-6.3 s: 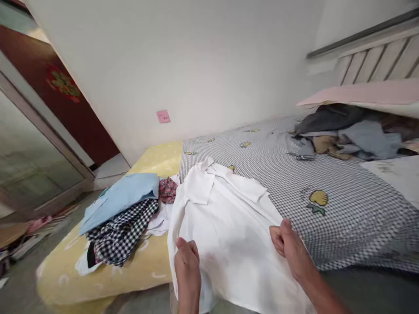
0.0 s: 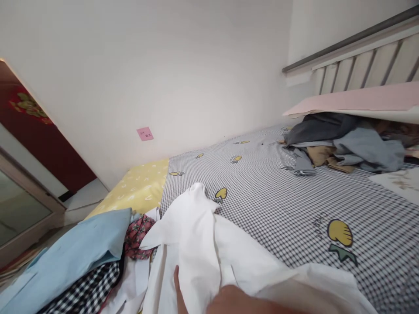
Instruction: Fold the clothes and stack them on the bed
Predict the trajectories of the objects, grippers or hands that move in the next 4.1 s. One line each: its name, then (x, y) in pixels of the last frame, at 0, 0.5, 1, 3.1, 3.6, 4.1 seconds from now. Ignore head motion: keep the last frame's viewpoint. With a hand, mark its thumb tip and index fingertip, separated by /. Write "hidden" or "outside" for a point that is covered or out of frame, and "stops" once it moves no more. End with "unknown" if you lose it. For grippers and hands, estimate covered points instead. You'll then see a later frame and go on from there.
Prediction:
white short-sleeved shirt: (219, 266) (237, 254) (242, 267) outside (262, 296) (260, 285)
right hand: outside (285, 172)/(280, 169) (310, 216)/(308, 222) unknown

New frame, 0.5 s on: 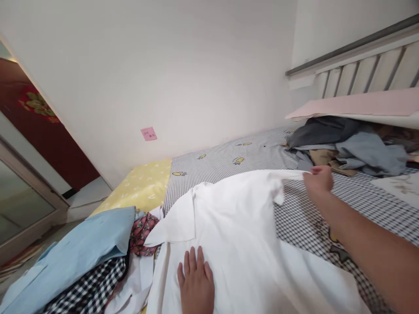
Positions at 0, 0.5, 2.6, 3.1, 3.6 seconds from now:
white short-sleeved shirt: (239, 253) (244, 266) outside (263, 293) (262, 283)
left hand: (203, 266)/(200, 249) (202, 262)/(197, 246) outside outside outside
right hand: (287, 174)/(281, 170) (311, 217)/(310, 222) unknown

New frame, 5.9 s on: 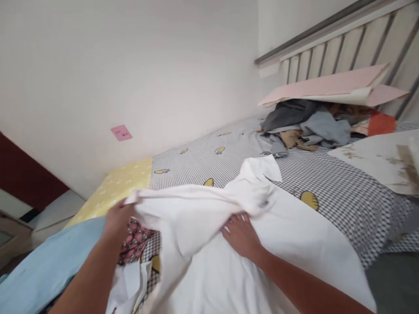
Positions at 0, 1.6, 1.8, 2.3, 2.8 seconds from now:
white short-sleeved shirt: (252, 253) (233, 238) (234, 239) (254, 265) (253, 270)
left hand: (148, 205)/(146, 205) (181, 274)/(183, 253) (184, 274)/(185, 251) outside outside

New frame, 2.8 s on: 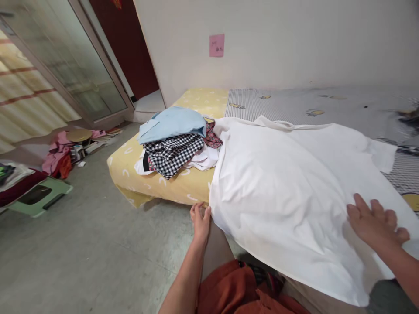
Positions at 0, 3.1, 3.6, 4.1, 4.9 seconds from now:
white short-sleeved shirt: (298, 192) (300, 176) (294, 174) (305, 170) (311, 196)
right hand: (352, 203)/(357, 195) (277, 162)/(269, 157) (279, 162)/(270, 158) (279, 162)/(270, 158) (276, 164)/(271, 158)

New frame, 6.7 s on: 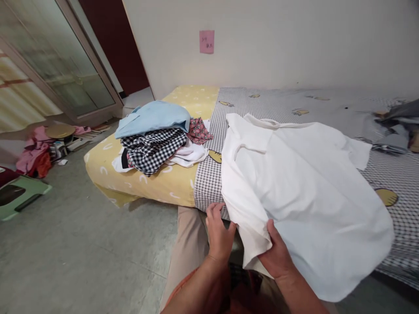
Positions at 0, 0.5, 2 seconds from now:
left hand: (228, 219)/(223, 205) (220, 225)/(229, 216) (220, 260)/(221, 273)
right hand: (268, 216)/(250, 217) (264, 218)/(252, 218) (243, 231)/(239, 244)

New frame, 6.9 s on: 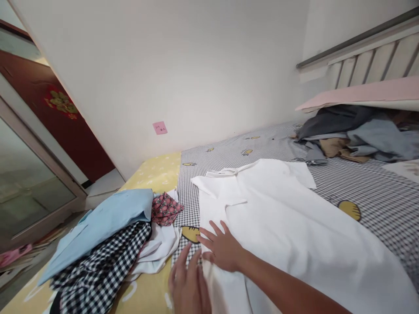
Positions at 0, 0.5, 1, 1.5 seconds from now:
white short-sleeved shirt: (288, 240) (269, 217) (270, 210) (276, 224)
left hand: (198, 256)/(203, 240) (215, 199)/(209, 194) (210, 181)/(204, 179) (194, 209)/(188, 203)
right hand: (203, 256)/(195, 237) (202, 254)/(193, 245) (202, 257)/(196, 256) (206, 241)/(197, 241)

